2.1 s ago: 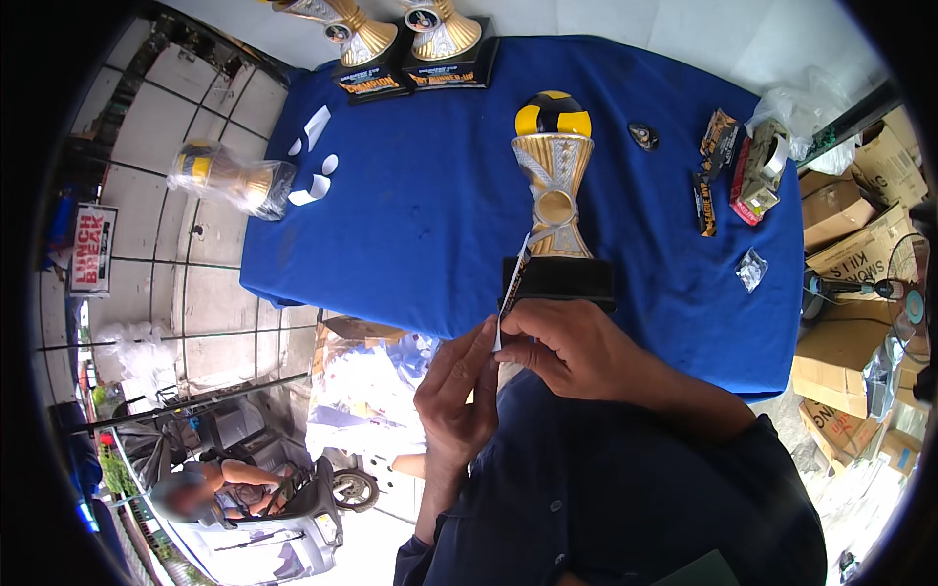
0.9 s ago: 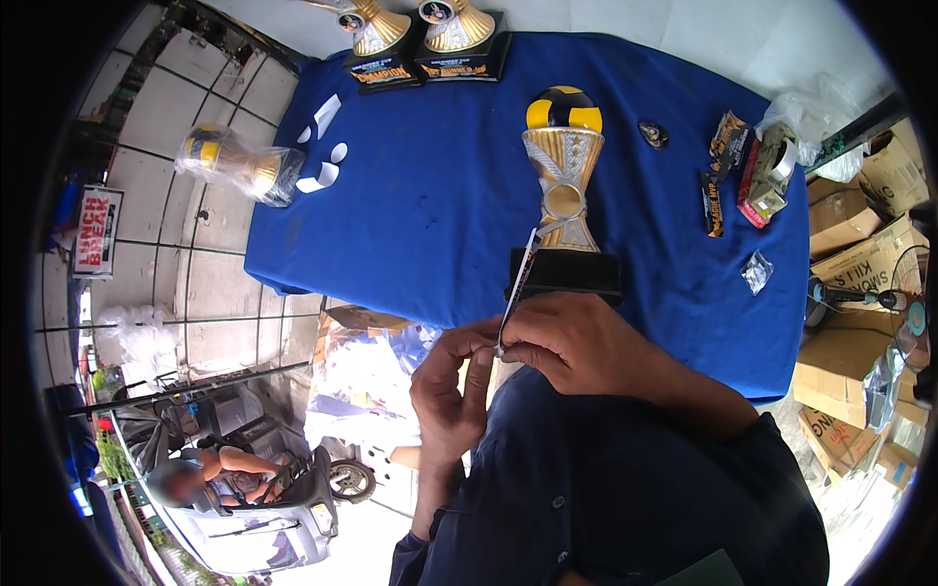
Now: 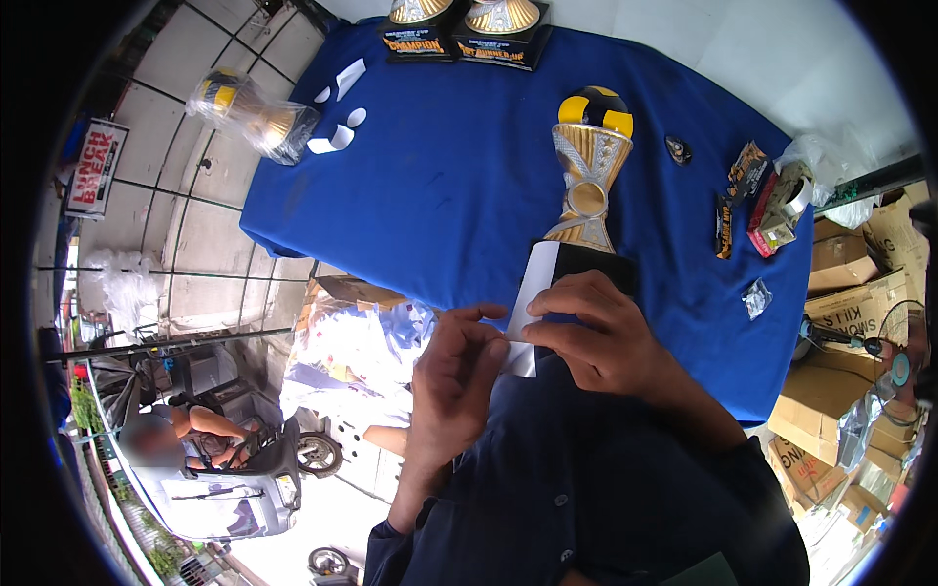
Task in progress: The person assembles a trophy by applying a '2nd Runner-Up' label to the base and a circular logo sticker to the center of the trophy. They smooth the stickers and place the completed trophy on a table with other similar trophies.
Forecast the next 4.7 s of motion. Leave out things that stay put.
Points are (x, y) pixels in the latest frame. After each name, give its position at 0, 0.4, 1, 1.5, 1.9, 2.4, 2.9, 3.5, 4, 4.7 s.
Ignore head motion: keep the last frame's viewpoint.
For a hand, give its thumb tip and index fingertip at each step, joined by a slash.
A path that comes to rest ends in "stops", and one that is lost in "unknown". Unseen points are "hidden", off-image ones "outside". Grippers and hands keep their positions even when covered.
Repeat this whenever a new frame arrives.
black '2nd Runner-Up' label sticker: (531, 305) (521, 303) (525, 325) (528, 362) (567, 358) (577, 273) (580, 275) (574, 277) stops
left hand: (495, 344)/(498, 332) (498, 341)/(497, 328) (507, 365)/(512, 345) (515, 381)/(513, 377) (540, 374)/(524, 359) (517, 274)/(505, 266) (524, 274)/(516, 261) (516, 274)/(508, 260) (516, 274)/(510, 260) (518, 284)/(522, 265)
right hand: (548, 337)/(532, 331) (544, 339)/(527, 341) (540, 345)/(530, 343) (549, 370)/(545, 365) (599, 348)/(605, 342) (609, 256)/(614, 255) (623, 270)/(629, 255) (625, 283)/(634, 261) (628, 284)/(638, 268) (626, 303)/(637, 279)

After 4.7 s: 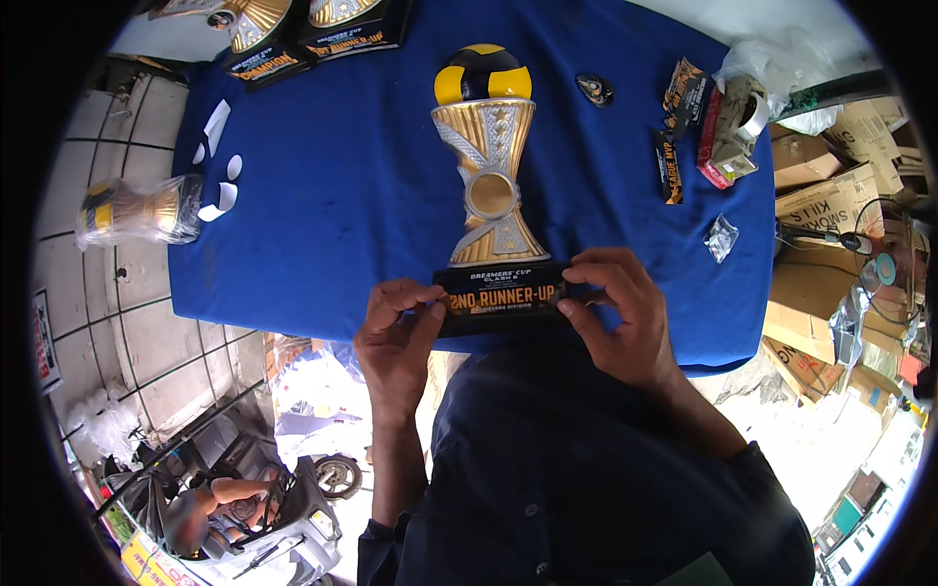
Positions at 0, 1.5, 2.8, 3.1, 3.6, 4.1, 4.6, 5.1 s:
left hand: (439, 310)/(435, 292) (451, 301)/(448, 269) (447, 297)/(437, 263) (447, 299)/(439, 262) (444, 299)/(431, 265) (447, 311)/(482, 284) stops
right hand: (566, 300)/(571, 272) (580, 296)/(572, 263) (572, 290)/(576, 259) stops

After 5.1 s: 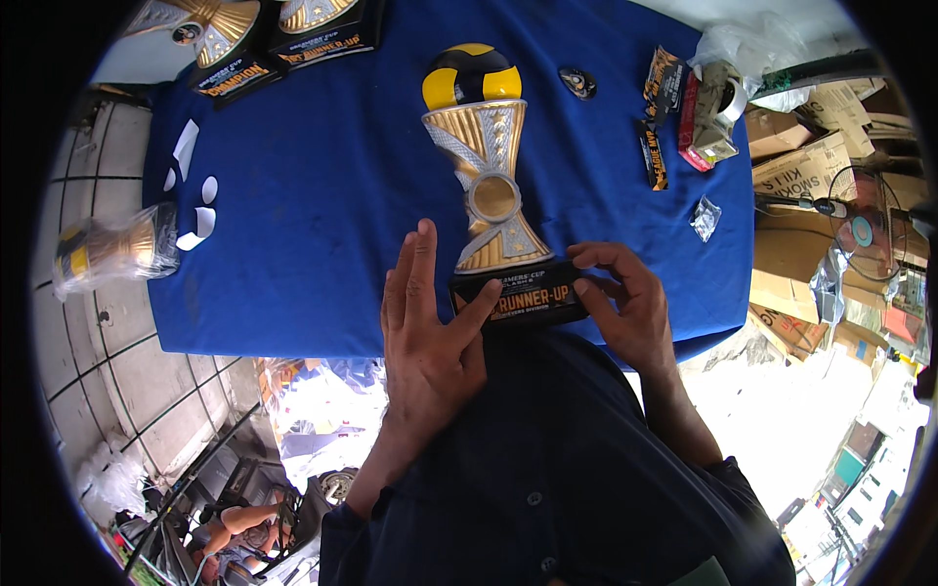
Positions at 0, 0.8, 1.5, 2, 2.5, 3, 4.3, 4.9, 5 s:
left hand: (460, 315)/(490, 290) (494, 310)/(478, 280) (476, 310)/(444, 274) (472, 312)/(443, 274) (464, 314)/(443, 275) stops

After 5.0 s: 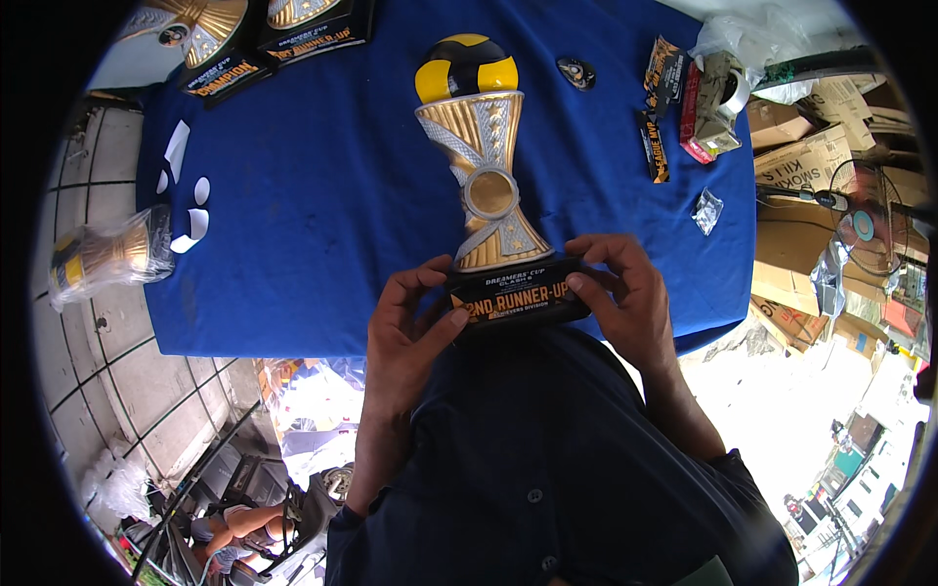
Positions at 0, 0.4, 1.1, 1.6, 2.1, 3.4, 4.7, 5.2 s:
left hand: (462, 314)/(441, 275) (460, 314)/(441, 276) (461, 313)/(427, 269) (456, 317)/(460, 279) (478, 316)/(493, 291) (480, 272)/(435, 253) (471, 298)/(436, 258) (472, 298)/(442, 257)
right hand: (573, 277)/(589, 257) (575, 276)/(591, 247) (574, 278)/(593, 253) (574, 273)/(587, 251) (572, 274)/(585, 252) (573, 273)/(571, 247) (559, 277)/(567, 273) (566, 281)/(568, 280)

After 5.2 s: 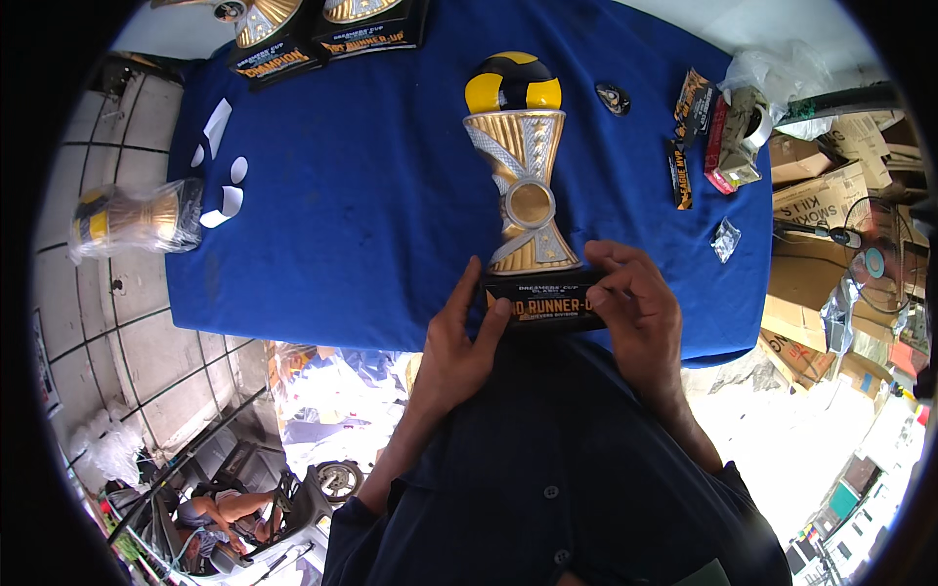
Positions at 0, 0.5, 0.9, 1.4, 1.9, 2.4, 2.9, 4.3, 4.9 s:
right hand: (592, 292)/(594, 291) (590, 280)/(602, 279) (590, 284)/(607, 266) stops

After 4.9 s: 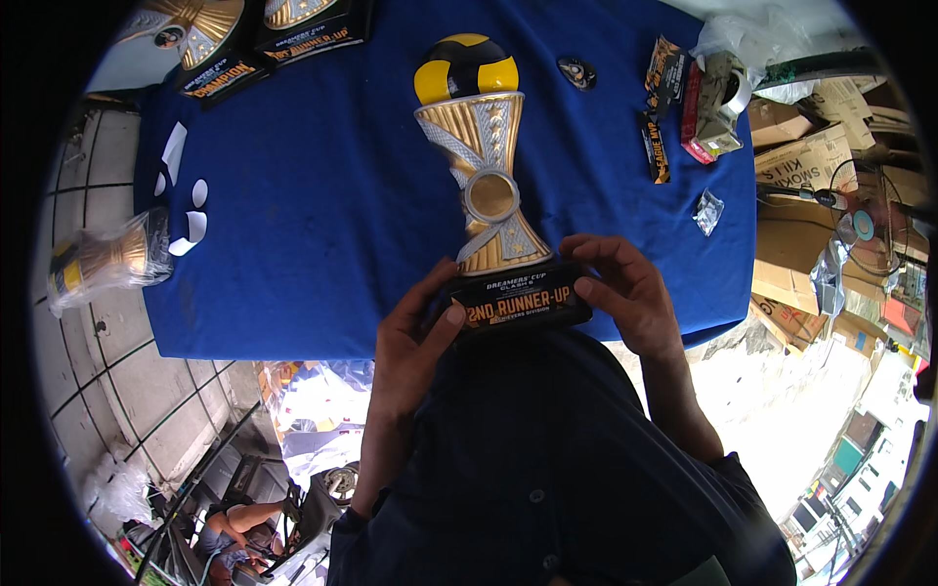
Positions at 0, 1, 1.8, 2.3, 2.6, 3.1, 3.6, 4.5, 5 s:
left hand: (458, 308)/(453, 267) (453, 322)/(487, 275) (446, 331)/(448, 287) (456, 314)/(451, 274) (463, 301)/(450, 280) (464, 305)/(453, 280) (466, 300)/(445, 281) (458, 305)/(447, 275) (470, 274)/(445, 280)

